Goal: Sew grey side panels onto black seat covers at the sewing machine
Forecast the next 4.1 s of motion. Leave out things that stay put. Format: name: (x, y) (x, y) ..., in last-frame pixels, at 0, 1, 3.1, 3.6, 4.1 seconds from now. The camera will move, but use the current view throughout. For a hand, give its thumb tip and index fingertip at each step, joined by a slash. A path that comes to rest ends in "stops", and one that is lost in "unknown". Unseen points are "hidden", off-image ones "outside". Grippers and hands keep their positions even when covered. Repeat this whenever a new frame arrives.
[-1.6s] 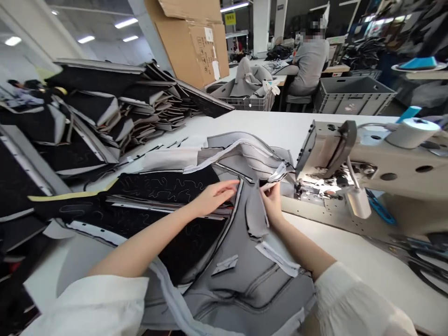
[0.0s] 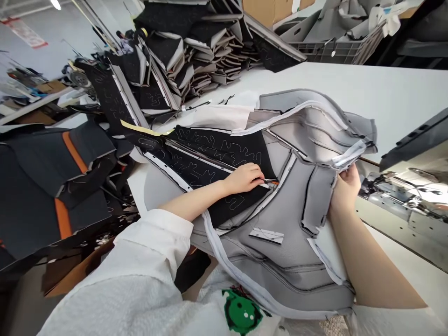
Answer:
black and grey seat cover: (259, 191) (263, 174) (222, 162) (276, 145) (274, 148)
left hand: (264, 181)/(263, 181) (258, 182)/(260, 174) outside/(279, 13) (308, 174)/(324, 146) (244, 149)/(247, 116)
right hand: (328, 170)/(341, 153) (311, 163)/(320, 150) unknown

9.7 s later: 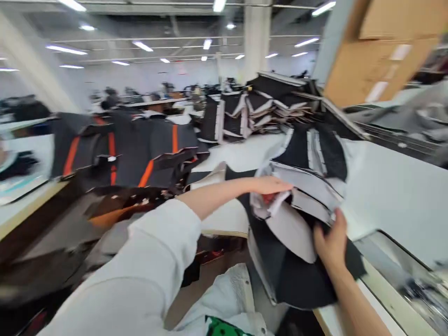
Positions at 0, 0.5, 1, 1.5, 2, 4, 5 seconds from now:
black and grey seat cover: (298, 201) (305, 198) (332, 196) (320, 195) (323, 194) (325, 207) (348, 211)
left hand: (293, 189)/(279, 195) (283, 174)/(285, 176) (373, 233)/(374, 241) (318, 213)/(313, 213) (321, 187)/(319, 191) (372, 271)/(384, 276) (381, 266)/(386, 277)
right hand: (319, 222)/(336, 208) (331, 219)/(344, 207) (336, 222)/(338, 217) (357, 230)/(373, 219) (349, 221)/(342, 221) (359, 254)/(367, 246) (358, 282)/(350, 264)

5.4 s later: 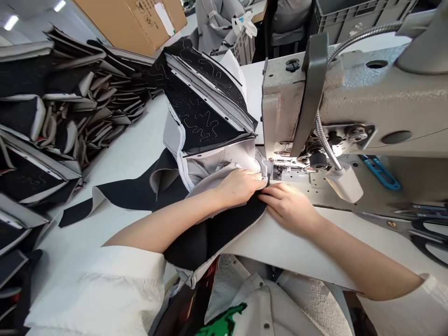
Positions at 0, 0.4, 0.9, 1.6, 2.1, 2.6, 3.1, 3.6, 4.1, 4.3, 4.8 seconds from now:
black and grey seat cover: (210, 168) (211, 168) (211, 168) (217, 166) (216, 165) (216, 165) (215, 164) (216, 160) (216, 155) (216, 153) (213, 148)
left hand: (256, 187)/(262, 186) (254, 187)/(261, 186) (257, 188)/(263, 185) (270, 182)/(275, 180) (273, 180)/(274, 180) (275, 179)/(275, 177) (271, 189)/(277, 178) (273, 190)/(278, 173) (260, 202)/(272, 187) (266, 196)/(277, 181) (267, 197)/(276, 174)
right hand: (268, 200)/(259, 195) (272, 190)/(264, 177) (273, 207)/(263, 200) (276, 218)/(262, 211) (279, 216)/(266, 210) (283, 213)/(268, 208) (279, 215)/(268, 207) (280, 219)/(266, 208) (239, 240)/(235, 235) (245, 233)/(243, 231) (239, 245)/(236, 216)

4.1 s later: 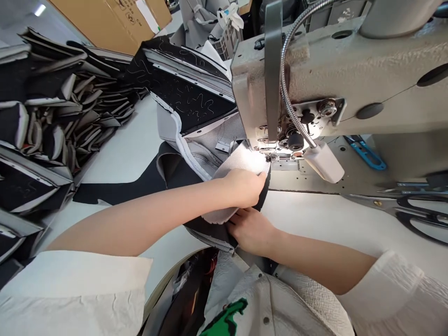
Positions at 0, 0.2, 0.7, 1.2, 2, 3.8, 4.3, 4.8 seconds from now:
black and grey seat cover: (203, 149) (202, 147) (199, 142) (198, 136) (191, 130) (153, 187) (160, 183) (158, 177)
left hand: (249, 192)/(262, 177) (255, 186)/(267, 171) (256, 187)/(265, 164) (254, 187)/(264, 168) (261, 173)/(263, 171) (255, 175)/(267, 167) (258, 177)/(261, 174) (258, 171)/(259, 172)
right hand: (232, 232)/(228, 228) (237, 224)/(235, 223) (232, 237)/(227, 209) (247, 225)/(245, 204) (255, 202)/(255, 183) (240, 205)/(234, 197) (255, 210)/(246, 200) (256, 212)/(248, 198)

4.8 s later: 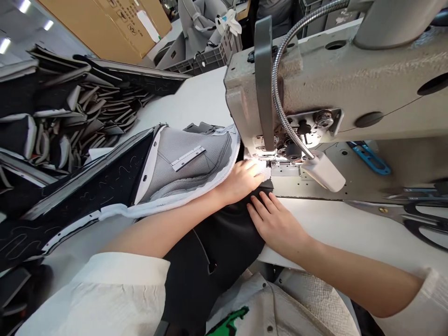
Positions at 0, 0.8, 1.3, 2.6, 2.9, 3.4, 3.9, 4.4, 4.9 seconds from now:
black and grey seat cover: (158, 187) (157, 185) (155, 187) (146, 189) (143, 188) (151, 189) (154, 190) (150, 196) (150, 197)
left hand: (258, 177)/(259, 178) (264, 174)/(264, 174) (260, 166)/(261, 172) (245, 178)/(237, 183) (249, 179)/(240, 184) (256, 168)/(260, 165) (259, 173)/(268, 172) (262, 173)/(263, 173) (263, 173)/(264, 173)
right hand: (256, 219)/(248, 205) (248, 208)/(238, 195) (262, 199)/(251, 188) (273, 170)/(269, 170) (269, 169)/(268, 171) (278, 187)/(271, 181) (270, 196)/(260, 182) (276, 192)/(267, 186) (275, 193)/(265, 184)

